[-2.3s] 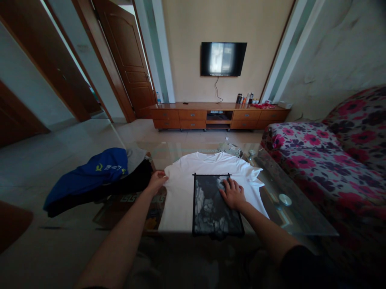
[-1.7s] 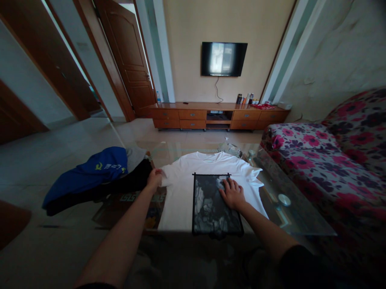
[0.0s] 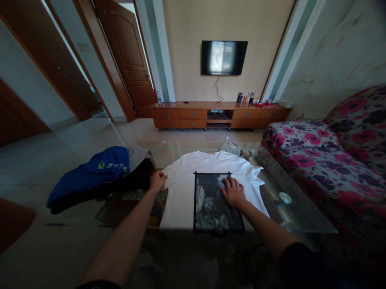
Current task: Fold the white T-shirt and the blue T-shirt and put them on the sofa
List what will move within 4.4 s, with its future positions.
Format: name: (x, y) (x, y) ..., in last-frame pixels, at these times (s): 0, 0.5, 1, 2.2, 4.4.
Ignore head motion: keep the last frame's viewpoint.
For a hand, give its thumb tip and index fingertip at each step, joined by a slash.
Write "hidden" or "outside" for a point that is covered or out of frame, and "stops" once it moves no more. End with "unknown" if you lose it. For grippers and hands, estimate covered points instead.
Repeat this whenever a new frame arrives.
left hand: (166, 177)/(164, 176) (159, 173)/(157, 174) unknown
right hand: (221, 188)/(225, 179) (222, 188)/(226, 179) (222, 188)/(225, 179) (222, 188)/(225, 179) (252, 181)/(258, 183)

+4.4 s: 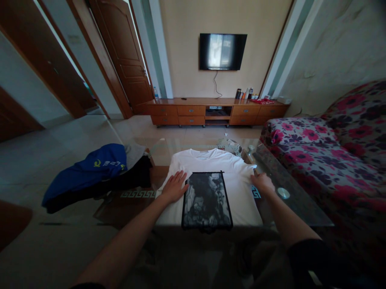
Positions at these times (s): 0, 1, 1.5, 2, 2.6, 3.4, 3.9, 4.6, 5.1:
right hand: (251, 177)/(257, 179) (247, 164)/(249, 164) unknown

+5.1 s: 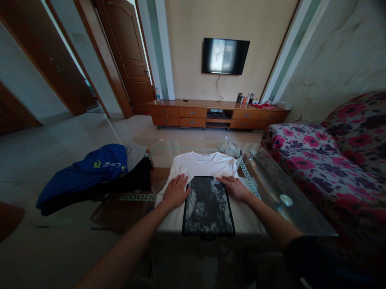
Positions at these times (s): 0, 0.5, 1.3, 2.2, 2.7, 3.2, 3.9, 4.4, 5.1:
right hand: (226, 186)/(219, 177) (247, 197)/(245, 189) (250, 188)/(252, 187) (236, 161)/(239, 163) (234, 160)/(235, 160) (237, 161)/(235, 160) (235, 166)/(231, 164) unknown

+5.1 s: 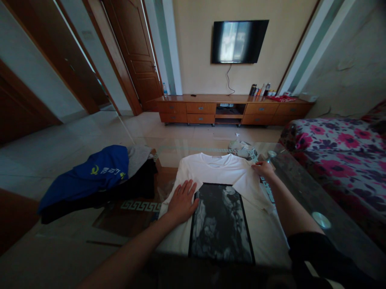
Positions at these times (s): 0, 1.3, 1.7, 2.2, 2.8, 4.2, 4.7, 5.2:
white T-shirt with dark print: (220, 210) (220, 210) (220, 210) (220, 214) (219, 207) (220, 218) stops
left hand: (197, 199)/(197, 185) (198, 200)/(197, 185) (196, 200)/(195, 185) (185, 207)/(184, 192) (187, 196)/(186, 183) (137, 277)/outside (143, 287)/(152, 263) outside/(155, 282)
right hand: (253, 167)/(256, 166) (240, 169)/(247, 163) (245, 186)/(248, 173) (253, 205)/(251, 190) (248, 195)/(247, 182) outside unknown

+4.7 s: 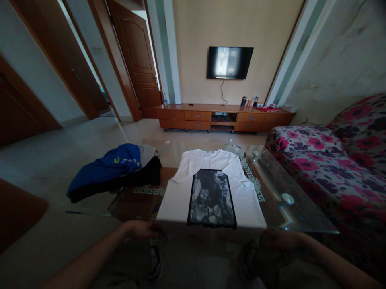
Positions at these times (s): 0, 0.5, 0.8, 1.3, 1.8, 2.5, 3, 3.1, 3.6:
left hand: (156, 239)/(161, 228) (165, 245)/(164, 240) (153, 251)/(151, 246) (165, 184)/(173, 183) (178, 199)/(179, 186) (172, 202)/(176, 195) (171, 202)/(178, 199) (171, 201)/(178, 200) (173, 199)/(174, 199)

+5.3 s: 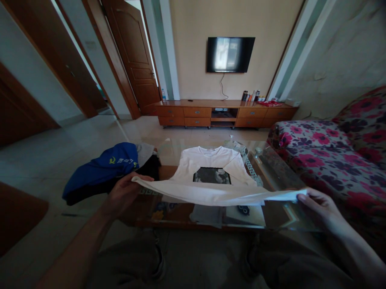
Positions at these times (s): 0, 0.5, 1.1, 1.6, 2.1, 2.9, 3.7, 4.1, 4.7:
white T-shirt with dark print: (213, 181) (213, 189) (213, 199) (214, 190) stops

